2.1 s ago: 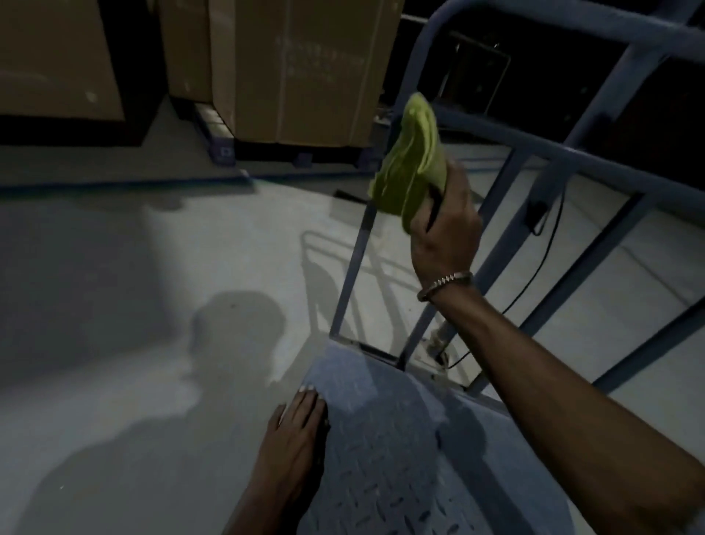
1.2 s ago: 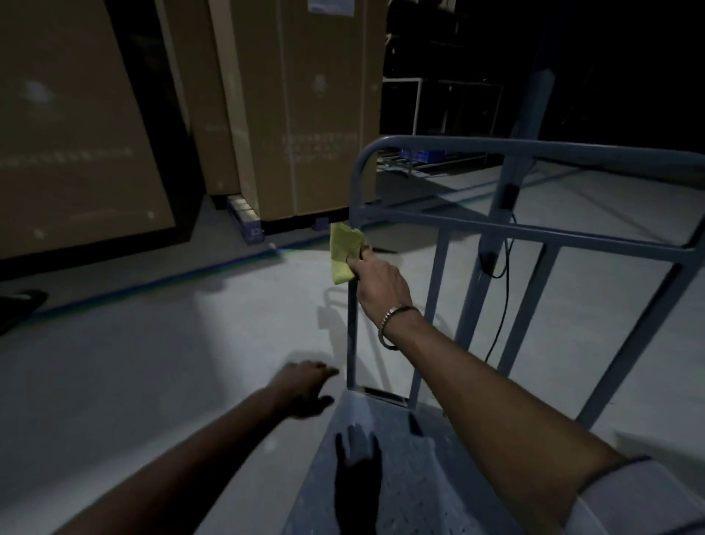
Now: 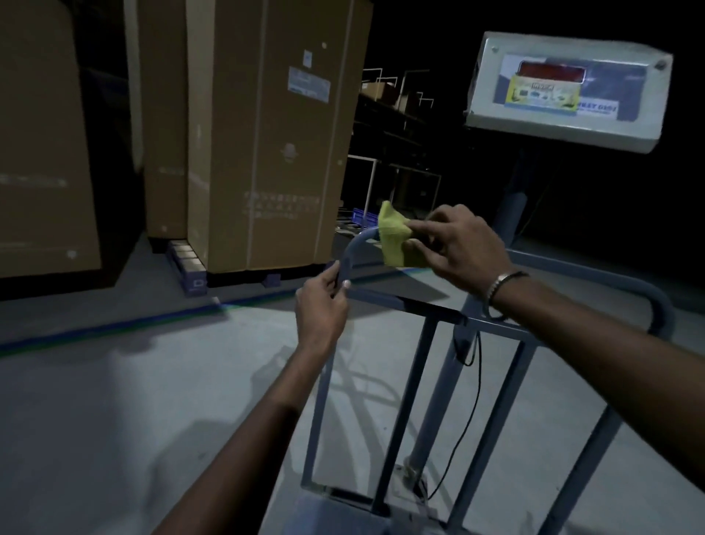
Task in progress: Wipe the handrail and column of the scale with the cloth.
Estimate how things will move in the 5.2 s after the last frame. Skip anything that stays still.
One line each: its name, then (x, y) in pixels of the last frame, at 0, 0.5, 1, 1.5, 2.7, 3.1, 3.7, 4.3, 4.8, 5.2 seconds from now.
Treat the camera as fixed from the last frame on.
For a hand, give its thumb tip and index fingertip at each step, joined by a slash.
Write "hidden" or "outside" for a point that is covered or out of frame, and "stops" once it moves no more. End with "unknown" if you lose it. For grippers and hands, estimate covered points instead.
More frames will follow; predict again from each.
yellow-green cloth: (398, 237) (409, 232) (421, 235) (458, 243) (627, 283) (574, 267) (661, 324) (645, 285) (639, 359) (557, 345)
left hand: (348, 280)/(339, 260) (340, 282)/(345, 280) (353, 270)/(345, 258) (358, 270)/(347, 224) (481, 290)/(471, 228) (508, 304)/(508, 234) (506, 329)/(522, 250) (515, 386)/(516, 312) (451, 356)/(449, 294) (412, 365)/(420, 294)
right hand: (410, 242)/(407, 223) (354, 268)/(337, 239) (388, 246)/(375, 219) (428, 248)/(425, 223) (585, 286)/(600, 279) (527, 275)/(531, 256) (643, 338)/(649, 341) (639, 307)/(664, 283) (593, 373)/(611, 336) (528, 340)/(529, 338)

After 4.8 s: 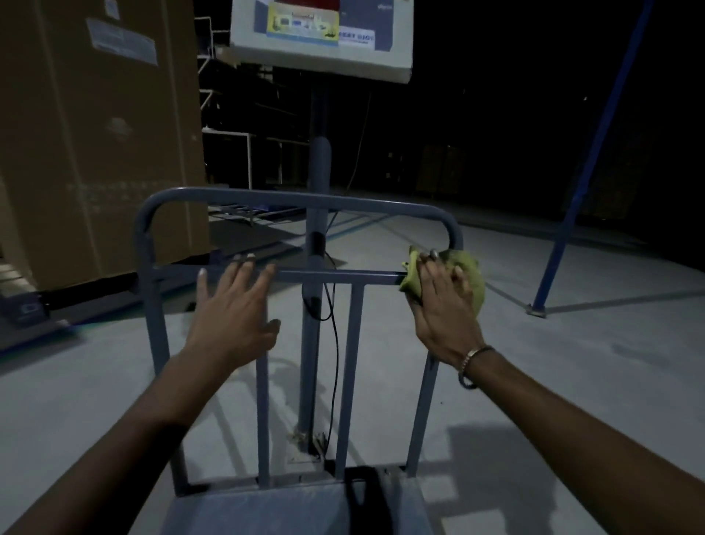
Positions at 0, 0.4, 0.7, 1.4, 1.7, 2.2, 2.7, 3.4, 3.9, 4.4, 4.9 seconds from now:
yellow-green cloth: (443, 276) (376, 279) (304, 275) (290, 271) (364, 278) (254, 273) (267, 274) (212, 272) (158, 255) (162, 291) (175, 394)
left hand: (283, 314)/(270, 252) (242, 334)/(233, 257) (225, 320)/(211, 257) (214, 317)/(188, 254) (195, 343)/(168, 266) (192, 346)/(172, 268) (179, 365)/(145, 282) (152, 367)/(137, 291) (186, 407)/(166, 376) (182, 480)/(176, 443) (176, 516)/(168, 454)
right hand: (412, 297)/(422, 261) (350, 281)/(355, 278) (277, 283)/(285, 276) (256, 282)/(274, 271) (344, 278)/(355, 271) (220, 279)/(238, 271) (241, 282)/(254, 267) (213, 285)/(197, 258) (141, 292)/(124, 258) (138, 338)/(142, 313) (166, 436)/(147, 421)

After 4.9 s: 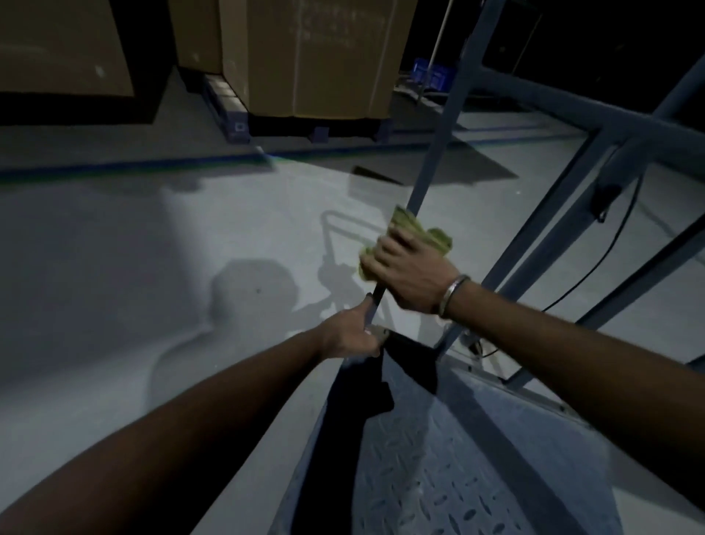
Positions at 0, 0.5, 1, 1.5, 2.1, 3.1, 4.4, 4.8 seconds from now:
yellow-green cloth: (405, 238) (385, 259) (374, 291) (376, 267) (382, 297) (547, 207) (486, 283) (464, 301)
left hand: (382, 346)/(372, 290) (394, 388)/(363, 335) (380, 369)/(352, 339) (367, 379)/(342, 363) (363, 392)/(357, 387) (420, 418)/(426, 392) stops
right hand: (390, 275)/(373, 253) (396, 291)/(374, 268) (372, 321)/(369, 305) (381, 293)/(373, 282) (398, 332)/(372, 302) (529, 240)/(550, 202) (494, 305)/(492, 296) (471, 318)/(484, 304)

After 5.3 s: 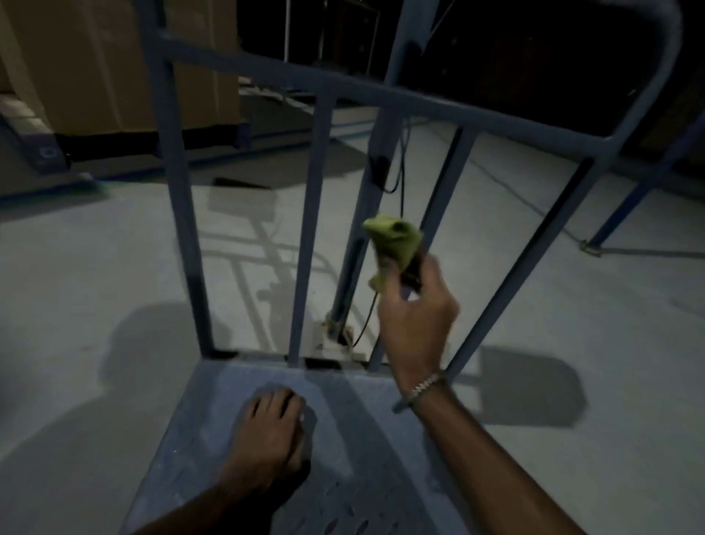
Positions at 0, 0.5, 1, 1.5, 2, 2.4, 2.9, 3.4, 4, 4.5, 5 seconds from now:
yellow-green cloth: (393, 245) (435, 150) (413, 246) (394, 282) (399, 272) (385, 327) (468, 295) (550, 189) (556, 196) (488, 310) (439, 365)
left hand: (297, 431)/(296, 411) (347, 417)/(344, 406) (351, 416)/(345, 383) (352, 419)/(342, 388) (354, 418)/(343, 378) (353, 418)/(343, 382) (354, 425)/(347, 405) (376, 424)/(374, 404) stops
right hand: (391, 260)/(398, 252) (448, 183)/(463, 160) (420, 261)/(429, 254) (400, 298)/(415, 273) (405, 292)/(423, 266) (391, 341)/(402, 334) (481, 312)/(488, 302) (561, 221)/(582, 190) (574, 228)/(600, 203) (501, 329)/(511, 314) (456, 377)/(451, 364)

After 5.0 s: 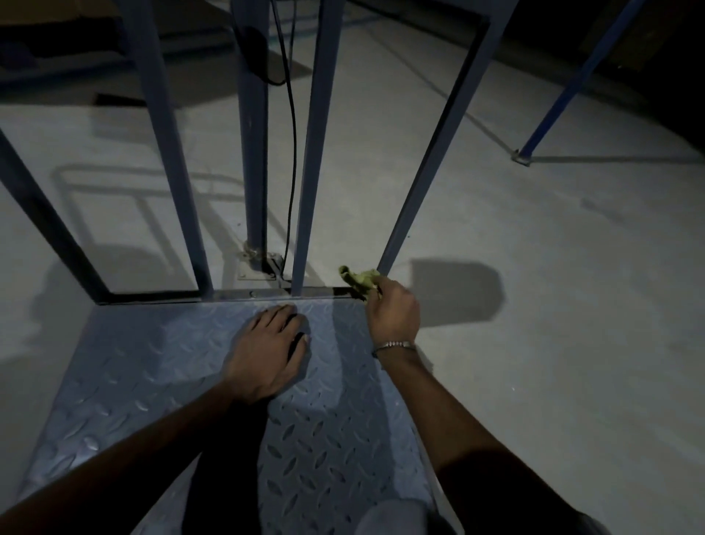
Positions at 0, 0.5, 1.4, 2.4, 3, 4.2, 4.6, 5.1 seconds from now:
yellow-green cloth: (360, 280) (353, 295) (325, 271) (347, 282) (238, 295) (238, 297) (103, 292) (141, 308)
left hand: (302, 339)/(299, 324) (256, 361)/(259, 331) (254, 359)/(259, 330) (234, 366)/(234, 343) (194, 368)/(193, 339) (177, 376)/(178, 350) (131, 387)/(135, 365) (129, 388)/(127, 361)
right hand: (376, 289)/(373, 277) (340, 299)/(329, 287) (340, 308)/(329, 285) (356, 304)/(350, 291) (254, 321)/(242, 291) (259, 322)/(246, 284) (125, 319)/(112, 284) (165, 314)/(161, 305)

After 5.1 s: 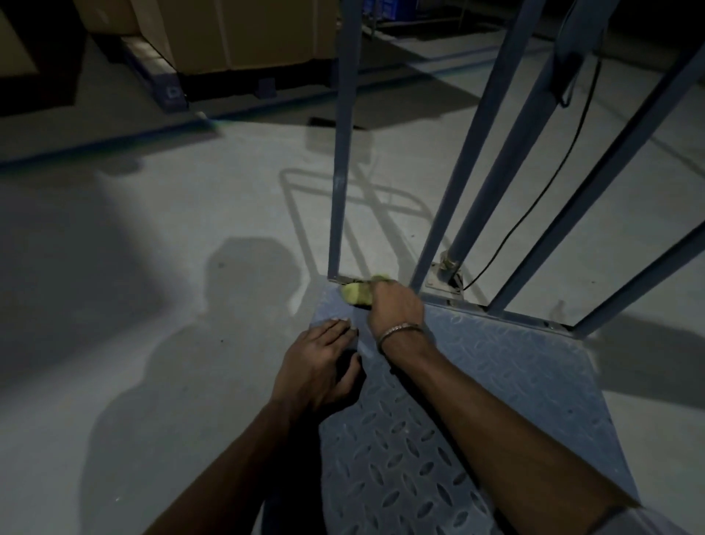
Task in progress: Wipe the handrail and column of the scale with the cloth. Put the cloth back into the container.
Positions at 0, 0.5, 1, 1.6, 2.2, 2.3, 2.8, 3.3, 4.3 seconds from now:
yellow-green cloth: (363, 291) (372, 289) (368, 269) (353, 289) (540, 407) (558, 407) outside outside outside
left hand: (355, 356)/(353, 333) (354, 355)/(353, 333) (354, 355)/(353, 332) (354, 355)/(352, 330) (382, 352)/(358, 358) (401, 364)/(381, 359) outside outside outside
right hand: (383, 301)/(377, 292) (387, 302)/(383, 290) (382, 286)/(377, 272) (375, 307)/(365, 292) (568, 405)/(538, 384) (584, 421)/(554, 396) outside outside outside

